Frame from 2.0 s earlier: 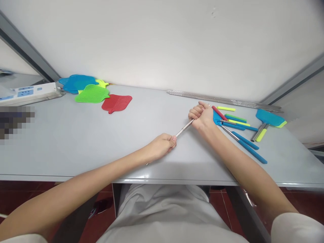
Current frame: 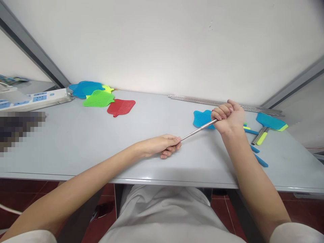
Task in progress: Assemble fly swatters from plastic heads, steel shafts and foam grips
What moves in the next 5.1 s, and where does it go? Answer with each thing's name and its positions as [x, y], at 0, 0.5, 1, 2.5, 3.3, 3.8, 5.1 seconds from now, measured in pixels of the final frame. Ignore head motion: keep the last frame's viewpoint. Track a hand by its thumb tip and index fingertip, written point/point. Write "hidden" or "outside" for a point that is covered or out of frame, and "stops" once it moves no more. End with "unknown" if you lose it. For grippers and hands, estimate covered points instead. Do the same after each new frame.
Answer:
telescopic steel shaft: [195, 132] [195, 132] [194, 133] [189, 135] [189, 136] [187, 138] [188, 133]
left hand: [184, 139]/[177, 150] [184, 137]/[174, 147] [185, 139]/[175, 149] [185, 142]/[177, 154] [184, 143]/[177, 156] [185, 145]/[177, 158] [181, 138]/[174, 149]

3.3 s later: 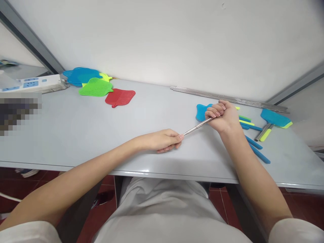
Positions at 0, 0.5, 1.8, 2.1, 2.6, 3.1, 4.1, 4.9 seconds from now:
telescopic steel shaft: [191, 130] [189, 132] [191, 127] [194, 125] [194, 124] [193, 125] [193, 125] [189, 128]
left hand: [186, 137]/[178, 150] [187, 139]/[179, 152] [183, 131]/[175, 143] [182, 129]/[176, 141] [181, 130]/[172, 139] [181, 130]/[172, 140] [181, 131]/[173, 141] [182, 135]/[170, 143]

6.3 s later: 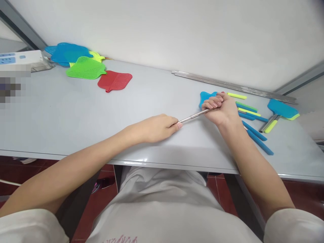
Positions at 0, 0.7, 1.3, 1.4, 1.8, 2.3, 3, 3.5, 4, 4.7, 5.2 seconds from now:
telescopic steel shaft: [190, 118] [190, 117] [195, 111] [195, 112] [194, 113] stops
left hand: [183, 125]/[170, 134] [184, 123]/[171, 130] [179, 116]/[172, 125] [180, 117]/[171, 126] [179, 118]/[170, 126] [179, 119]/[171, 128] [181, 120]/[170, 129] stops
right hand: [217, 95]/[223, 102] [218, 96]/[224, 103] [228, 94]/[233, 101] [228, 93]/[233, 102] [231, 92]/[232, 103] [233, 91]/[230, 104] [227, 91]/[229, 102] [225, 92]/[229, 102] stops

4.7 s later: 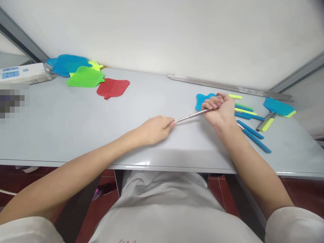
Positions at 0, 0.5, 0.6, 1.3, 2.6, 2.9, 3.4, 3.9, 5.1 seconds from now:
telescopic steel shaft: [190, 116] [190, 116] [190, 116] [190, 117] [180, 123] [185, 119] [188, 117] [188, 118] [176, 127]
right hand: [218, 94]/[223, 103] [217, 94]/[222, 104] [217, 94]/[222, 104] [217, 94]/[221, 104] [203, 103]/[209, 109] [209, 100]/[215, 107] [215, 97]/[220, 105] [215, 97]/[219, 105] [198, 106]/[204, 112]

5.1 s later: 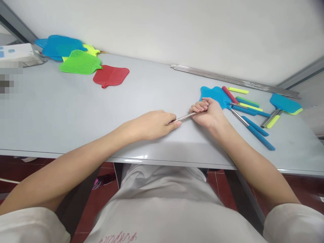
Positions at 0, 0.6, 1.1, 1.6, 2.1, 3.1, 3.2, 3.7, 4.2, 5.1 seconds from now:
telescopic steel shaft: [178, 120] [178, 120] [178, 121] [177, 122] [176, 124] [185, 116] [185, 115] [185, 115] [185, 116] [178, 121]
right hand: [202, 99]/[208, 106] [201, 99]/[207, 106] [200, 99]/[206, 106] [198, 100]/[205, 106] [197, 100]/[204, 106] [210, 96]/[216, 102] [210, 97]/[216, 102] [210, 97]/[215, 103] [208, 97]/[214, 103] [201, 100]/[208, 106]

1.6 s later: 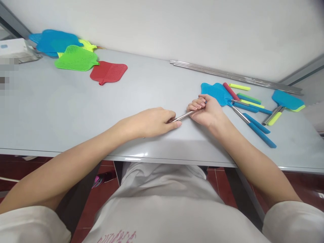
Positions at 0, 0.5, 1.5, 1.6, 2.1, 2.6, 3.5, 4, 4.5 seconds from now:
telescopic steel shaft: [177, 119] [176, 122] [185, 113] [185, 113] [185, 112] [185, 113] [177, 119] [176, 122] [176, 121]
left hand: [181, 124]/[167, 130] [181, 126]/[167, 130] [179, 118]/[167, 126] [178, 117]/[167, 126] [179, 116]/[168, 126] [180, 118]/[167, 126] [180, 124]/[168, 129] stops
right hand: [198, 97]/[205, 103] [197, 97]/[204, 103] [211, 93]/[216, 99] [210, 93]/[216, 99] [210, 93]/[216, 100] [209, 94]/[215, 100] [202, 96]/[209, 103] [199, 98]/[206, 104] [200, 97]/[205, 104]

